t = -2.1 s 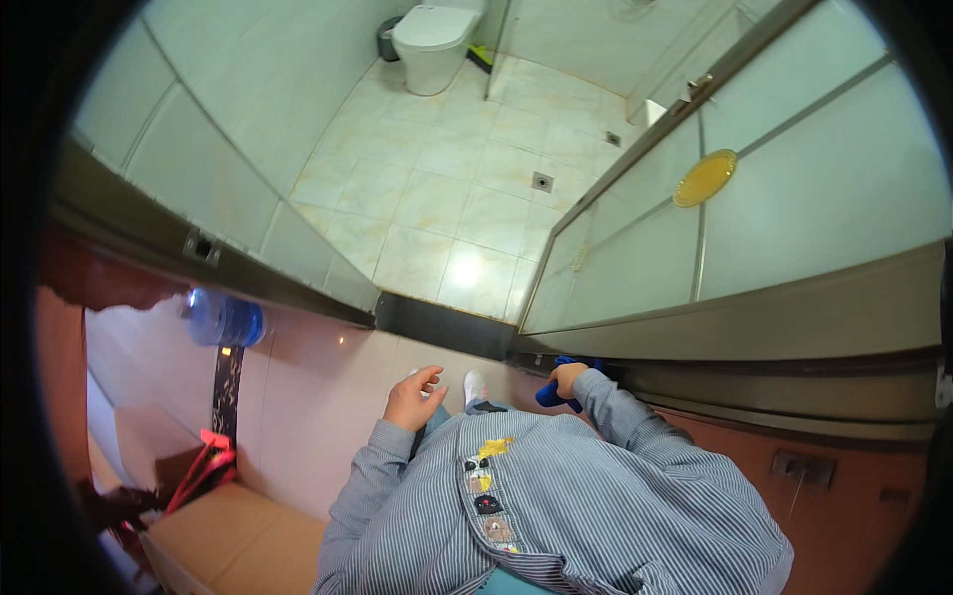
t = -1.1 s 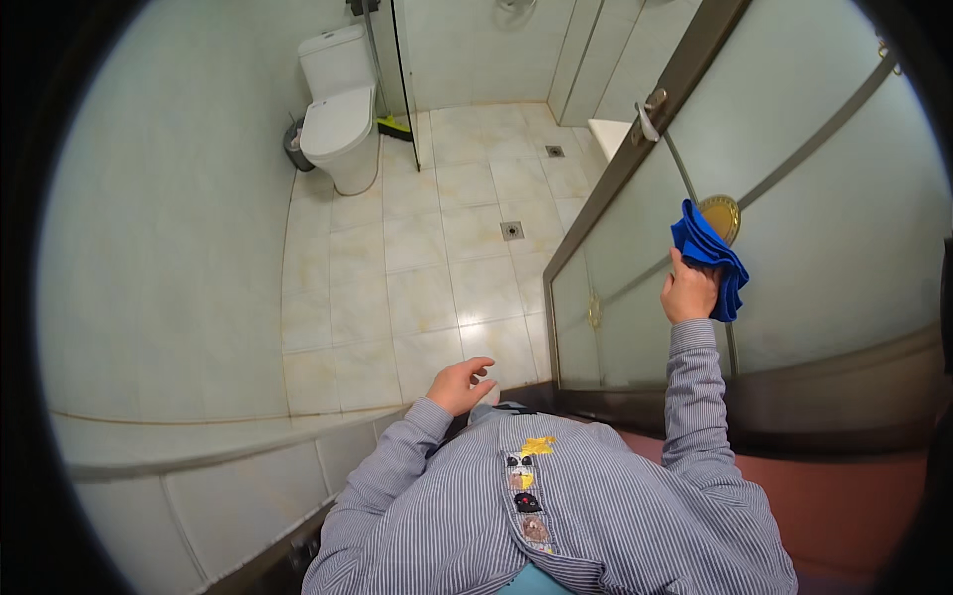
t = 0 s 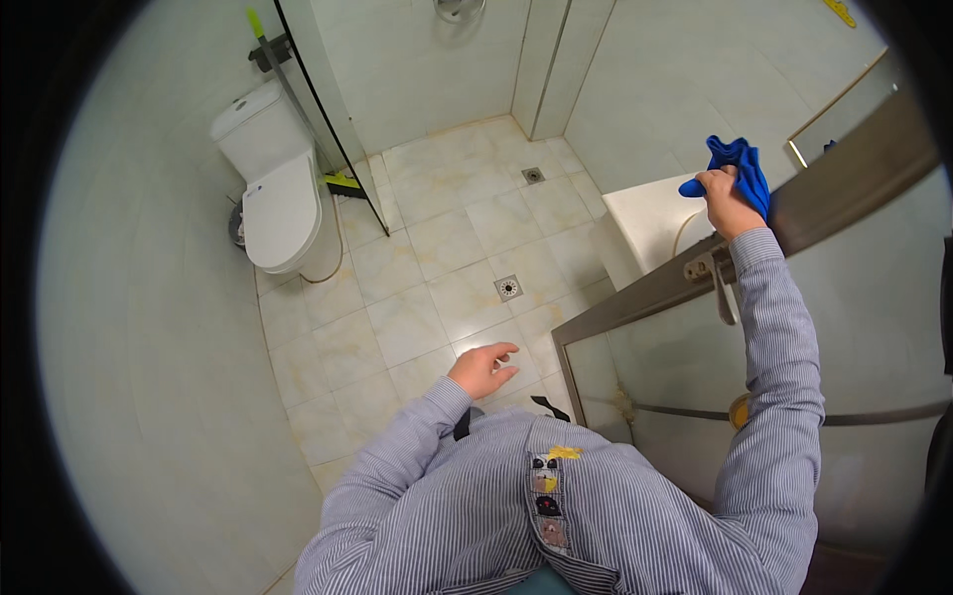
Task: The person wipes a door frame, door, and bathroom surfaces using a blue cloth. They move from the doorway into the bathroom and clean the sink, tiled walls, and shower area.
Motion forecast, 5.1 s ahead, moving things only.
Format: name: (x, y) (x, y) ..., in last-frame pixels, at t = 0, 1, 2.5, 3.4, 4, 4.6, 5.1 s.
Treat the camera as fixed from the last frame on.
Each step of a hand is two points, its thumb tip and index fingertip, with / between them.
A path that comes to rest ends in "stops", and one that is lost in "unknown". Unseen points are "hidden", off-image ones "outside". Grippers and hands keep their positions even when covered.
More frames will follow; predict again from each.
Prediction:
blue cloth: (736, 173) (682, 207) (740, 241) (718, 198) (672, 204) (685, 142) (628, 167)
left hand: (513, 371)/(512, 350) (508, 228)/(509, 220) (599, 155)/(602, 159) (682, 69)/(690, 65) unknown
right hand: (709, 190)/(701, 179) (662, 197)/(680, 195) (728, 227)/(743, 240) (718, 191)/(724, 201) (682, 199)/(685, 215) (684, 138)/(692, 133) (622, 173)/(621, 165)

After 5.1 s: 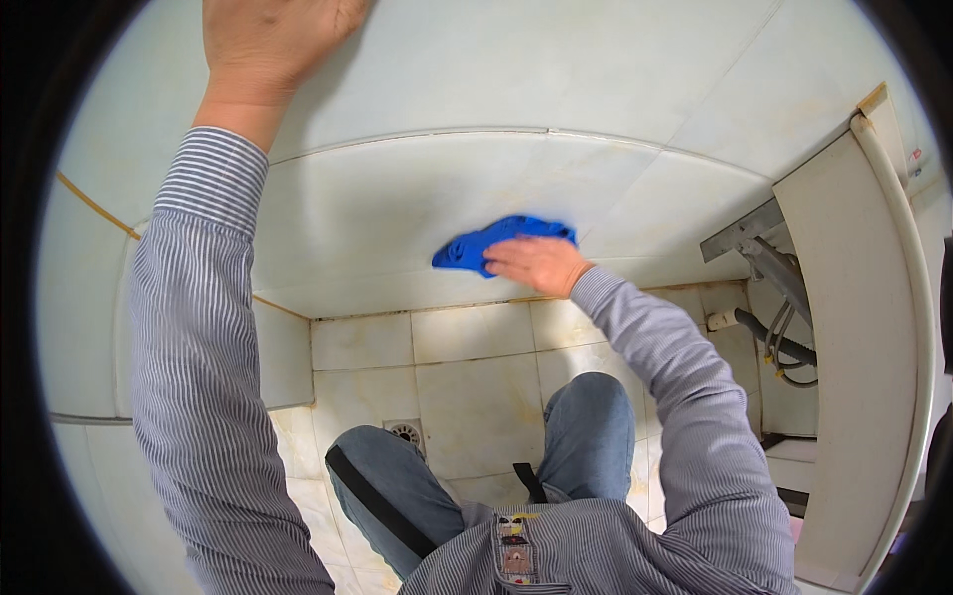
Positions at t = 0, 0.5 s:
blue cloth: (500, 244) (525, 35)
right hand: (511, 271)/(486, 263) (529, 85)/(488, 52)

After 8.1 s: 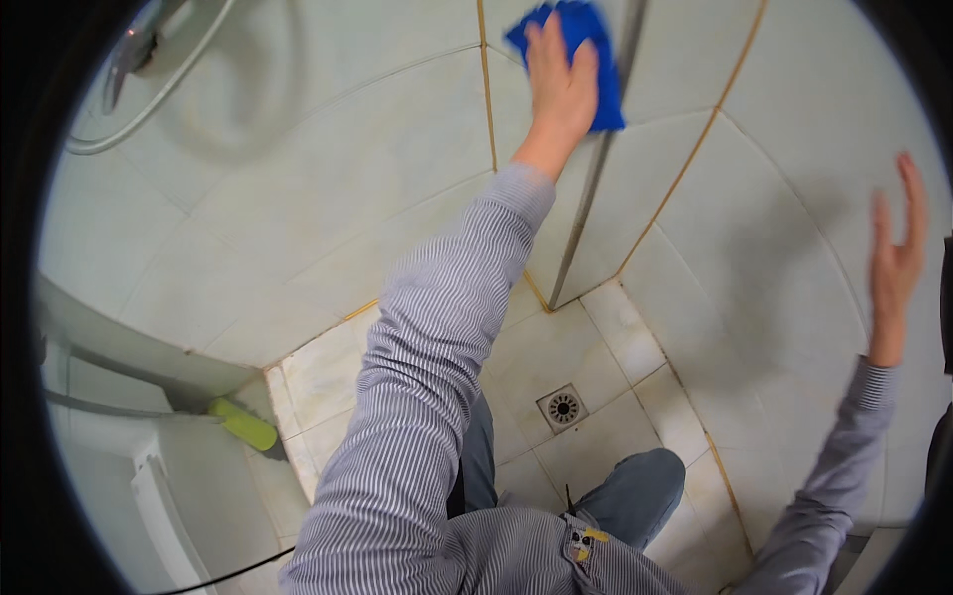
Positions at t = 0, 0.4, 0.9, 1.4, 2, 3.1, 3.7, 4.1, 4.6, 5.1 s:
blue cloth: (573, 62) (524, 173) (567, 57) (541, 160) outside (426, 105) (316, 166) (146, 141) (402, 134) (253, 265)
left hand: (596, 53)/(556, 16) (534, 164)/(514, 157) (596, 100)/(579, 50) (572, 187)/(560, 145) outside (441, 116)/(461, 105) (336, 178)/(351, 148) (171, 126)/(147, 116) (414, 146)/(413, 125) (276, 259)/(255, 247)
right hand: (848, 170)/(866, 130) (614, 9)/outside (675, 53)/(750, 26) (666, 59)/(745, 32) (648, 76)/(702, 39) (627, 72)/(670, 39) (644, 74)/(697, 44) (662, 71)/(712, 47) (686, 77)/(725, 60) (599, 159)/(603, 116)

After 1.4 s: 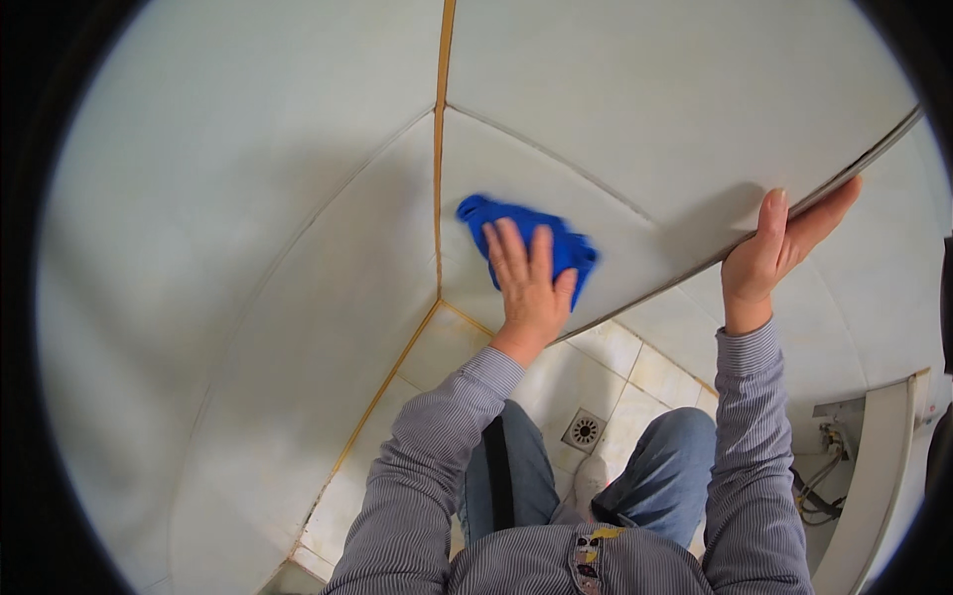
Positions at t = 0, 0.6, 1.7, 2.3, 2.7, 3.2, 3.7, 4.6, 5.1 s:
blue cloth: (529, 247) outside (352, 227) (246, 401) hidden (327, 280) (242, 522) (413, 294) (399, 280)
left hand: (577, 270)/(554, 225) outside (383, 238)/(400, 205) (281, 398)/(279, 350) unknown
right hand: (776, 186)/(850, 175) (758, 207)/(811, 167) (745, 209)/(783, 161) (751, 202)/(793, 157) (762, 192)/(797, 153) (761, 178)/(787, 149) (702, 308)/(707, 257) (406, 278)/(412, 270) (391, 265)/(398, 244)

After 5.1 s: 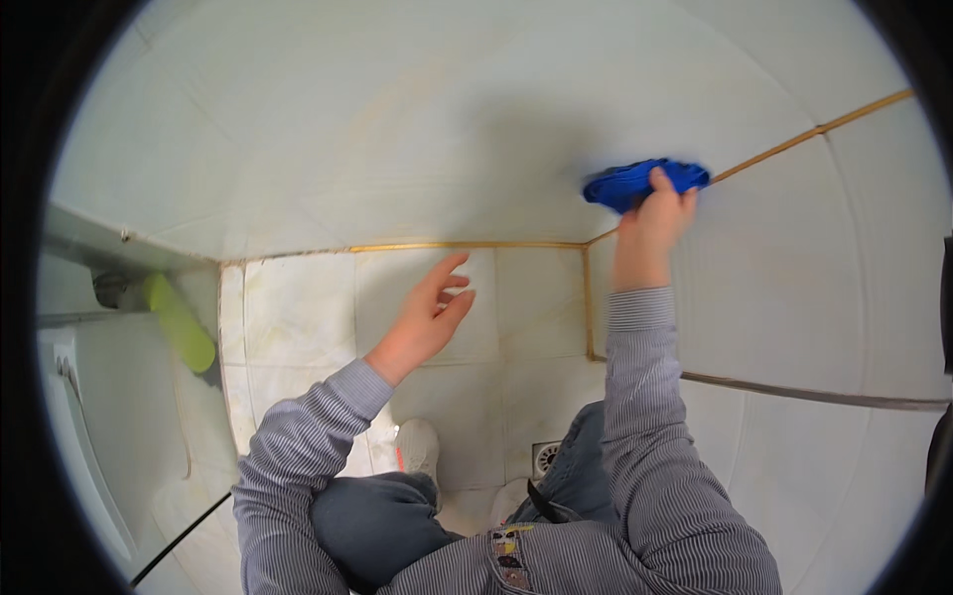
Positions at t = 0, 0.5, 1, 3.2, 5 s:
blue cloth: (643, 183) (573, 25) hidden (253, 23) (220, 179)
left hand: (471, 296)/(465, 255) (500, 217)/(511, 166) unknown
right hand: (656, 167)/(673, 163) (553, 67)/(526, 37) unknown

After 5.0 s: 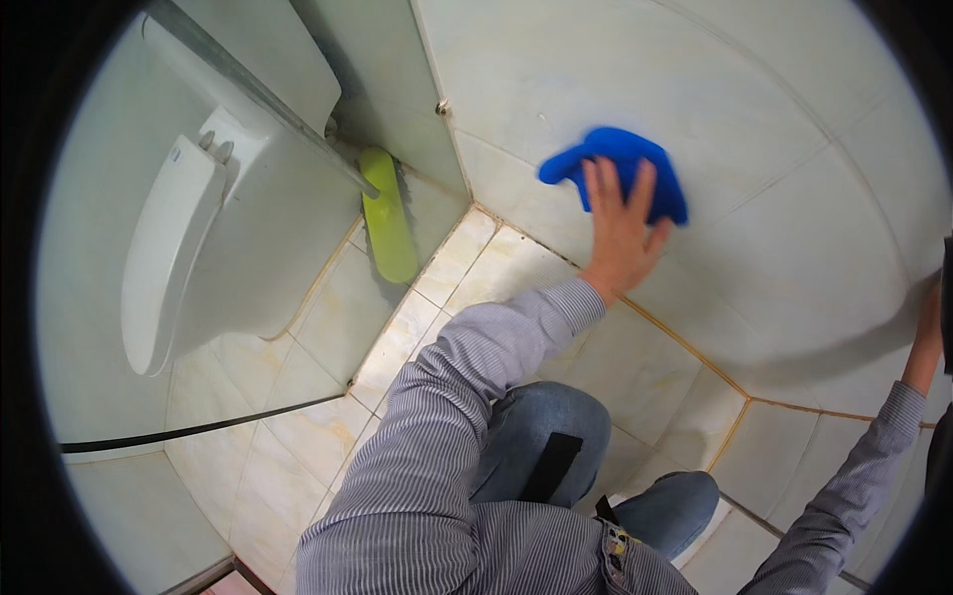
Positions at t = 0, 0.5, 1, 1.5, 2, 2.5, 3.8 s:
blue cloth: (618, 173) (499, 169) (502, 11) (848, 63) hidden hidden (921, 239)
left hand: (652, 210)/(625, 155) (527, 155)/(489, 146) (585, 36)/outside (836, 139)/(878, 124) unknown

